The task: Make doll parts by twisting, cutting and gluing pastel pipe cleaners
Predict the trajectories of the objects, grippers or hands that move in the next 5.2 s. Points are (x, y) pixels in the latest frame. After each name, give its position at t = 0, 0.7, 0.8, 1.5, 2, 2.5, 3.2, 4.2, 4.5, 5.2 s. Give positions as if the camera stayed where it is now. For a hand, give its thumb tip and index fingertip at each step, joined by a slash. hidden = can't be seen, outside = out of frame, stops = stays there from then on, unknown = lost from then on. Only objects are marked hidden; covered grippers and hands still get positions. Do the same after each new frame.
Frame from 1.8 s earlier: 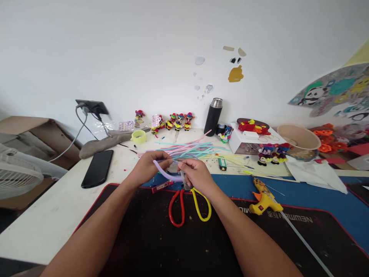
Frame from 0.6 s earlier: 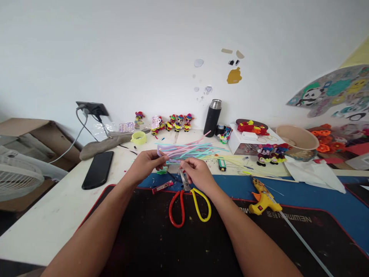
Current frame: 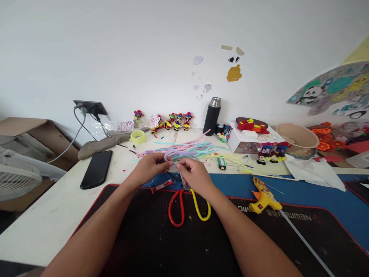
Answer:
purple pipe cleaner: (170, 155) (180, 160) (184, 162) (158, 156) (151, 171) (175, 180) (161, 167) (147, 143) (164, 152) (152, 163)
left hand: (176, 163)/(172, 166) (175, 167)/(175, 169) (174, 167)/(174, 170) (173, 163)/(170, 164) (177, 168)/(175, 169) (170, 165)/(165, 167) (163, 159)/(160, 160) (158, 153)/(153, 156) (163, 156)/(160, 160) (172, 161)/(171, 161)
right hand: (177, 165)/(177, 170) (177, 164)/(179, 169) (177, 163)/(179, 169) (176, 164)/(177, 169) (175, 166)/(178, 170) (174, 168)/(176, 172) (179, 165)/(177, 169) (182, 157)/(181, 165) (177, 163)/(178, 169) (174, 166)/(178, 173)

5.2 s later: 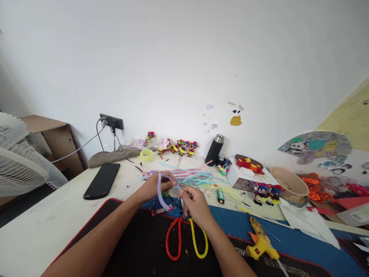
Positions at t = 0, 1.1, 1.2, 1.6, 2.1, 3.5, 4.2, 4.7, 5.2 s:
purple pipe cleaner: (160, 183) (167, 168) (166, 168) (169, 170) (169, 172) (173, 170) stops
left hand: (179, 185)/(176, 184) (178, 179)/(173, 184) (177, 179)/(172, 183) (181, 183)/(174, 187) (186, 194)/(180, 195) (183, 184)/(177, 188) (184, 188)/(178, 191) (182, 189)/(178, 192) (181, 186)/(177, 190)
right hand: (179, 190)/(180, 198) (185, 183)/(185, 191) (185, 183)/(185, 190) (186, 183)/(186, 187) (185, 184)/(186, 188) (181, 186)/(183, 192) (184, 185)/(185, 190) (183, 189)/(184, 194) (181, 191)/(182, 194)

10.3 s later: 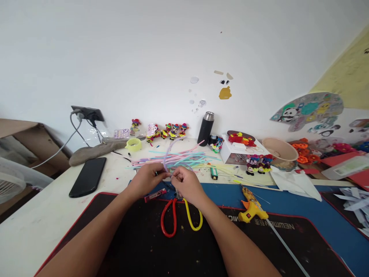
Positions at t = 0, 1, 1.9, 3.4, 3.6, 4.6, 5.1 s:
purple pipe cleaner: (165, 158) (167, 159) (165, 160) (164, 167) (164, 162) stops
left hand: (170, 173)/(167, 177) (174, 170)/(169, 175) (175, 171)/(170, 175) (178, 177)/(174, 178) (174, 171)/(169, 175) stops
right hand: (172, 179)/(174, 179) (172, 172)/(174, 176) (173, 169)/(175, 175) (174, 168)/(177, 173) (173, 169)/(176, 174) stops

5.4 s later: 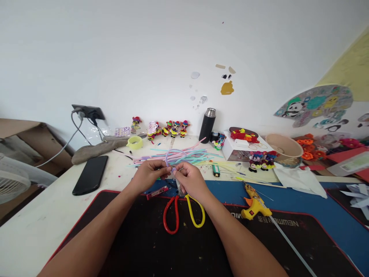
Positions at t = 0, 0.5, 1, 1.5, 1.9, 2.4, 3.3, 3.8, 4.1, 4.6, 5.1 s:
purple pipe cleaner: (167, 159) (171, 161) (167, 161) (170, 158) (168, 158) (169, 165) (168, 166) (167, 168) stops
left hand: (173, 170)/(170, 173) (172, 175)/(167, 179) (181, 173)/(177, 175) (175, 170)/(170, 174) (175, 170)/(169, 174) (123, 158)/(121, 153) (106, 168)/(90, 166) (106, 164)/(91, 162) (105, 165)/(88, 163) (74, 180)/(80, 181) (104, 161)/(104, 158)

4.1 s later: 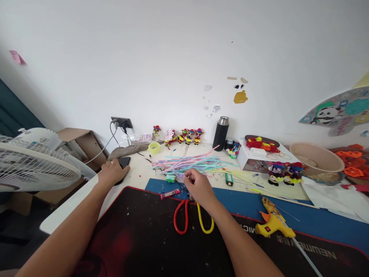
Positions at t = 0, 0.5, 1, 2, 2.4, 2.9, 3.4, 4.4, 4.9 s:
purple pipe cleaner: (179, 172) (179, 174) (179, 174) (182, 160) (182, 163) stops
left hand: (130, 165)/(118, 163) (109, 174)/(112, 176) (130, 161)/(131, 159) (188, 171)/(186, 173) (188, 173)/(185, 176) (186, 172)/(184, 176) (189, 168)/(185, 173) (188, 172)/(184, 175) (189, 170)/(186, 174)
right hand: (184, 177)/(185, 179) (184, 178)/(185, 180) (184, 178)/(185, 180) (188, 170)/(191, 175) (188, 171)/(190, 176) (186, 176)/(187, 178) (188, 170)/(190, 174) stops

